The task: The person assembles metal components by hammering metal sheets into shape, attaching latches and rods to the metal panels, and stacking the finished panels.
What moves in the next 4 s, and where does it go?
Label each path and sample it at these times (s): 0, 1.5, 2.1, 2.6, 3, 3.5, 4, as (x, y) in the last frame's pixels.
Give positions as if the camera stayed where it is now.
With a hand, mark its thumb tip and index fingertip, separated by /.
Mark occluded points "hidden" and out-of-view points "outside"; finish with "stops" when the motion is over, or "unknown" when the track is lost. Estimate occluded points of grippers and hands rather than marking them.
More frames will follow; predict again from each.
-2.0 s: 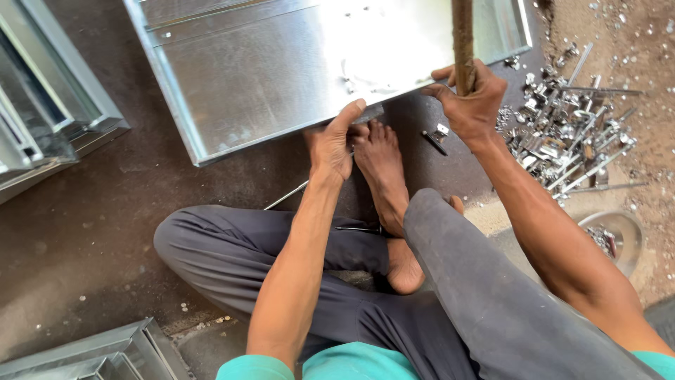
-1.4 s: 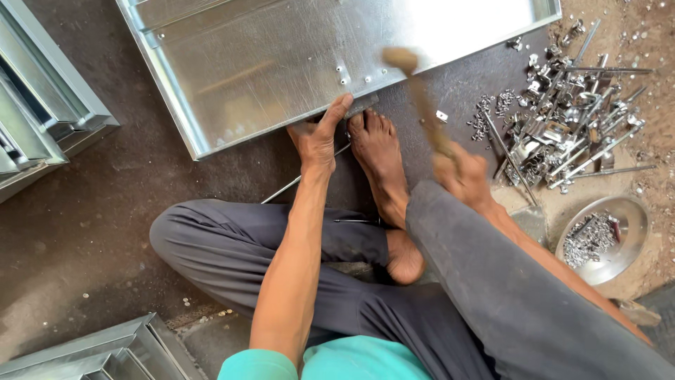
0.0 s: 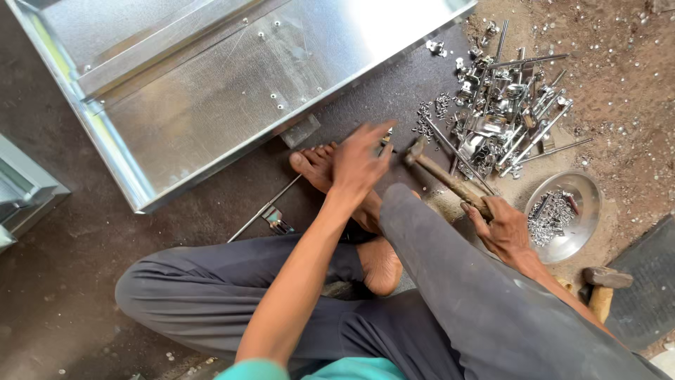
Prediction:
small steel latch bracket: (386, 137) (375, 124) (367, 122) (370, 128) (370, 137) (371, 136) (369, 128)
left hand: (385, 141)/(380, 126) (373, 132)/(369, 121) (365, 135)/(364, 121) (371, 141)/(365, 126) (369, 145)/(356, 118) (370, 150)/(363, 131) (365, 143)/(358, 129)
right hand: (467, 209)/(480, 204) (444, 87)/(442, 89) (378, 143)/(376, 129) (389, 132)/(388, 124) (380, 138)/(373, 133) (378, 137)/(381, 122) (377, 142)/(378, 134)

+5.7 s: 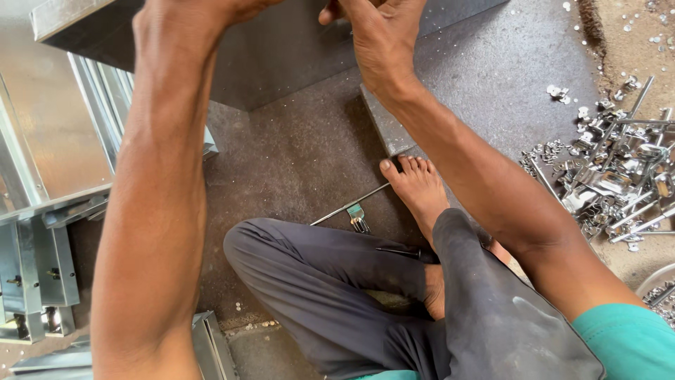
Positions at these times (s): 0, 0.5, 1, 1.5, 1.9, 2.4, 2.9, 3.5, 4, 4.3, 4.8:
shiny sheet metal panel with folded rim: (269, 42) (301, 49) (327, 24) (408, 71) (411, 54) (375, 91) (392, 92) (384, 116) (379, 114) (390, 111) (393, 74)
small wooden-handled hammer: (509, 197) (509, 197) (509, 197) (509, 197) (509, 197) (509, 197) (509, 201) (417, 155) (525, 131) (538, 141) (503, 204)
right hand: outside outside/(355, 9) (387, 22)/outside (430, 124)/(429, 125) (429, 105)/(417, 108) (449, 138)/(464, 137) (536, 230)/(549, 227) (453, 196)/(465, 205) (415, 178)/(424, 161) (413, 178)/(413, 159) (526, 232)/(547, 237)

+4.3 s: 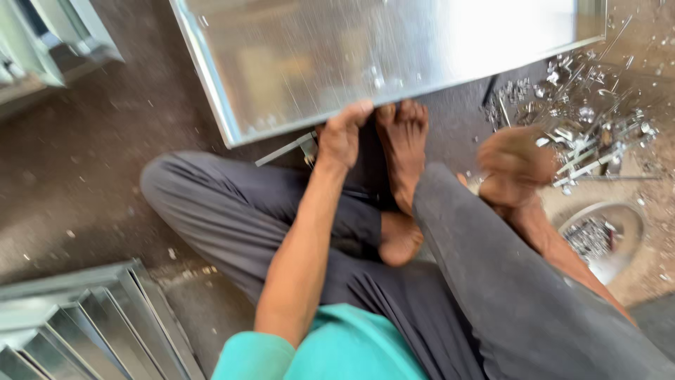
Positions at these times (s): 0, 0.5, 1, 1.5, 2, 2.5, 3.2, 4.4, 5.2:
shiny sheet metal panel with folded rim: (374, 40) outside outside outside outside outside outside outside outside
small wooden-handled hammer: (548, 90) (480, 155) (474, 143) (465, 126) (452, 115) (431, 79) (495, 47) (464, 89) hidden
left hand: (363, 107)/(357, 98) (368, 111)/(371, 109) outside/(406, 0) (369, 39)/(369, 42) outside/(192, 26) (260, 29)/(225, 44) (261, 33)/(230, 37) (239, 56)/outside (348, 139)/(345, 126)
right hand: (391, 123)/(396, 101) (492, 184)/(508, 189) (339, 78)/(342, 48) (388, 68)/(404, 31) (463, 139)/(484, 118) (458, 130)/(451, 133) (369, 98)/(379, 95) (475, 123)/(491, 101) (503, 63)/(481, 55)

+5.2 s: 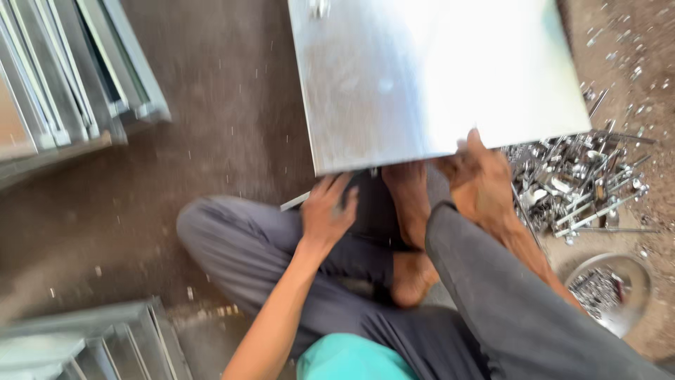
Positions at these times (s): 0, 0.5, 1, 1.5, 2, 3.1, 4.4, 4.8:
shiny sheet metal panel with folded rim: (432, 58) (415, 60) (390, 73) stops
steel latch rod with hasp: (311, 195) (277, 156) (303, 96) (303, 97) (294, 85) (323, 34) (311, 46) (313, 45)
small steel latch bracket: (319, 8) outside (291, 38) stops
small steel latch bracket: hidden hidden hidden hidden (540, 120) (374, 26) (356, 51) (356, 51)
left hand: (352, 192)/(349, 180) (293, 164)/(293, 142) (292, 108)/(294, 101) (309, 106)/(311, 98) (323, 107)/(329, 92) (355, 51)/(354, 42) stops
right hand: (474, 131)/(458, 124) (450, 147)/(447, 134) (518, 150)/(517, 133) (521, 132)/(521, 129) (544, 109)/(540, 114) (366, 20)/(367, 22) (362, 47)/(357, 47) (363, 52)/(377, 30)

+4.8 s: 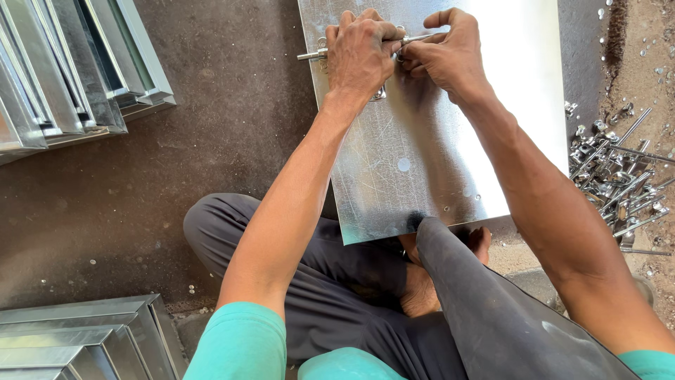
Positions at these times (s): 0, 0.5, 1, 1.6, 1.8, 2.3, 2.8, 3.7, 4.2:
shiny sheet metal panel with folded rim: (435, 84) (437, 73) (470, 135) (621, 99) (549, 90) (427, 93) (425, 82) outside (387, 76)
steel latch rod with hasp: (364, 46) (356, 42) (474, 8) (469, 114) (468, 142) (465, 201) (471, 195) (425, 168) (397, 152)
small steel latch bracket: (322, 53) (320, 48) (449, 0) hidden hidden hidden hidden hidden hidden
left hand: (397, 41)/(401, 34) (326, 84)/(289, 69) (448, 167)/(436, 44) (597, 237)/outside (492, 214)/(547, 170) (413, 267)/(436, 260) (384, 154)/(380, 146) (486, 175)/(556, 78) (412, 167)/(387, 140)
right hand: (409, 47)/(426, 22) (409, 43)/(404, 23) (520, 34)/outside (541, 118)/(566, 81) (505, 135)/(521, 104) (469, 144)/(473, 122) (474, 147)/(472, 127) outside (382, 119)/(386, 81)

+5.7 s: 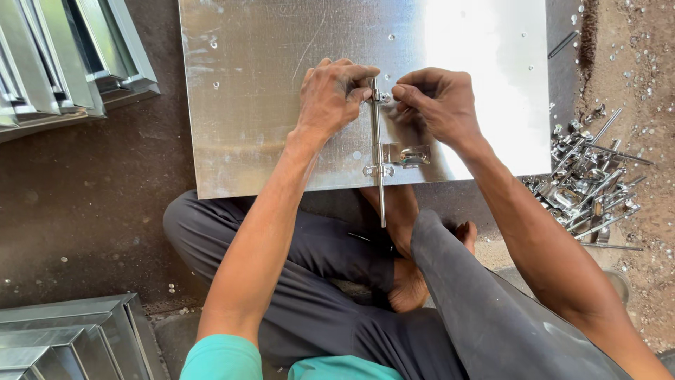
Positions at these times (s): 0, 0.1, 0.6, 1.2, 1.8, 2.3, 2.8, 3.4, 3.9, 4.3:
shiny sheet metal panel with folded rim: (367, 79) (367, 79) (367, 79) (367, 79) (367, 79) (361, 85) (363, 77) (553, 12) (427, 87) (428, 52)
steel latch rod with hasp: (379, 151) (378, 152) (382, 153) (380, 153) (386, 161) (378, 165) (383, 165) (632, 221) (454, 230) (454, 181)
left hand: (371, 95)/(380, 74) (371, 94)/(377, 76) (371, 92)/(377, 78) (368, 90)/(373, 79) (373, 216)/(375, 218) (343, 202)/(328, 173) (367, 183)/(357, 161) outside (483, 194)/(496, 186) (356, 132)/(373, 121)
right hand: (405, 88)/(403, 84) (398, 93)/(393, 88) (394, 97)/(391, 90) (391, 93)/(391, 84) (399, 122)/(390, 85) (387, 135)/(381, 83) (369, 137)/(374, 102) outside (473, 104)/(431, 88) (483, 113)/(425, 99)

